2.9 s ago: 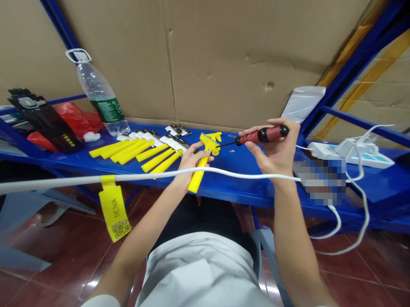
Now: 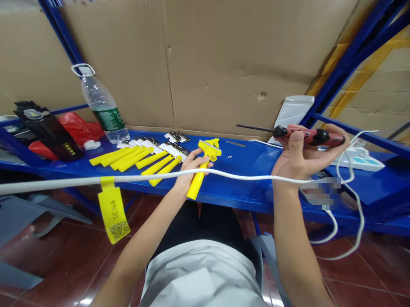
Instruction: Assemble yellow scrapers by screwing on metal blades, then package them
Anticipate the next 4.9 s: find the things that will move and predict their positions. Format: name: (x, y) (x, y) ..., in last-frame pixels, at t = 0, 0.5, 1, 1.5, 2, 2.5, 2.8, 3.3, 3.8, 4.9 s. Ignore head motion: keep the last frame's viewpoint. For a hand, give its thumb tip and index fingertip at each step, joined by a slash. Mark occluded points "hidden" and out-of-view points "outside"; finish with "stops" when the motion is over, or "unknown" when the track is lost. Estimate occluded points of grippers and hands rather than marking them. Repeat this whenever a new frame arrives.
red and black screwdriver: (295, 133) (289, 134) (274, 137) (260, 141) (259, 141) (255, 146) (251, 145) (250, 149) stops
right hand: (295, 133)/(329, 130) (283, 134)/(322, 128) (260, 139)/(297, 129) (246, 148)/(280, 132) (243, 149)/(278, 132) (240, 153)/(271, 135) (240, 157)/(264, 131) (244, 154)/(260, 141) (246, 150)/(255, 147) (246, 155)/(259, 140)

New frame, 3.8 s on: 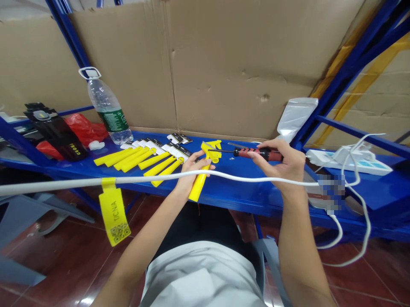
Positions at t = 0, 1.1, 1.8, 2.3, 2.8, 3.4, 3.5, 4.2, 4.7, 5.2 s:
right hand: (248, 153)/(257, 150) (248, 157)/(261, 142) (250, 155)/(265, 141) (252, 154)/(270, 145) (248, 160)/(266, 143) (247, 160)/(265, 145) (245, 159)/(265, 144) (246, 158)/(266, 142) (244, 161)/(265, 144) (242, 161)/(266, 140)

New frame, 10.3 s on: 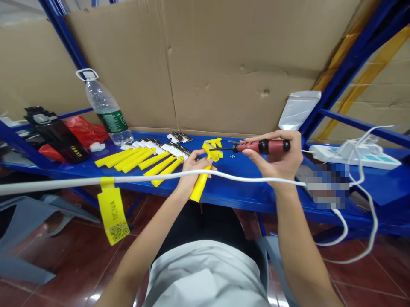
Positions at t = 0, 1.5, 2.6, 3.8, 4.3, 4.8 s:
red and black screwdriver: (252, 147) (253, 145) (252, 157) (249, 161) stops
yellow scraper with blade: (204, 173) (204, 174) (186, 163) (232, 153) (236, 149) (244, 141)
black and white packaging card: (181, 137) (181, 137) (181, 137) (181, 137) (182, 132) (183, 128)
left hand: (216, 159)/(205, 153) (216, 160)/(206, 154) (200, 152)/(186, 141) (207, 147)/(206, 148) unknown
right hand: (240, 154)/(267, 140) (245, 150)/(268, 135) (252, 159)/(243, 158) (256, 139)/(256, 140) (265, 134)/(264, 135) (281, 127)/(278, 129)

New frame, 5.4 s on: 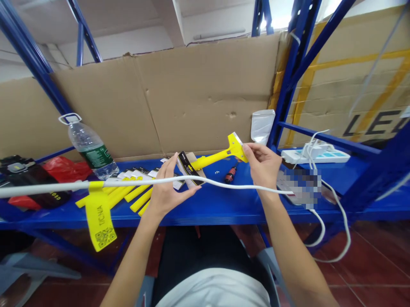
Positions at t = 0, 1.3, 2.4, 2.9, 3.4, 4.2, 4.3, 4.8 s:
yellow scraper with blade: (218, 156) (202, 167) (189, 201) (189, 216) (199, 198) (192, 200) (190, 201) (190, 210)
black and white packaging card: (188, 170) (196, 180) (196, 180) (193, 195) (207, 172) (195, 172) (193, 174) (198, 176)
left hand: (198, 185)/(180, 153) (205, 188)/(192, 176) (193, 177)/(191, 186) (195, 177)/(199, 197) (199, 181)/(207, 194) (189, 176)/(197, 197) (190, 177)/(195, 197) (198, 188)/(193, 203)
right hand: (242, 144)/(242, 146) (214, 160)/(218, 161) (206, 174)/(197, 171) (200, 187)/(197, 186) (212, 170)/(214, 171) (203, 190)/(202, 166) (202, 194)/(201, 169) (203, 182)/(207, 181)

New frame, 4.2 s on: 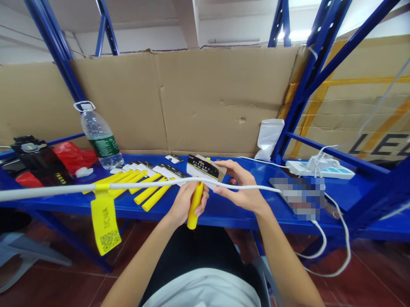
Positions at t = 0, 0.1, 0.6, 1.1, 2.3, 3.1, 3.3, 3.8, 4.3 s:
yellow scraper with blade: (197, 198) (195, 199) (193, 208) (195, 184) (159, 190) (152, 195) stops
black and white packaging card: (204, 171) (202, 172) (206, 175) (211, 170) (184, 176) (188, 180) stops
yellow scraper handle without blade: (201, 164) (201, 164) (201, 164) (201, 164) (201, 164) (210, 152) (202, 146) (196, 145) (200, 155)
left hand: (199, 175)/(203, 195) (200, 175)/(201, 195) (205, 187)/(199, 201) (201, 186)/(201, 178) (194, 181)/(197, 177) (205, 153)/(205, 149) (202, 143)/(202, 143) (200, 141)/(200, 138) (204, 143)/(202, 144)
right hand: (211, 189)/(212, 165) (210, 193)/(211, 168) (212, 181)/(215, 181) (214, 173)/(220, 164) (226, 186)/(223, 178) (225, 188)/(223, 182) (224, 185)/(225, 181) (225, 163)/(227, 158) (220, 162)/(222, 158)

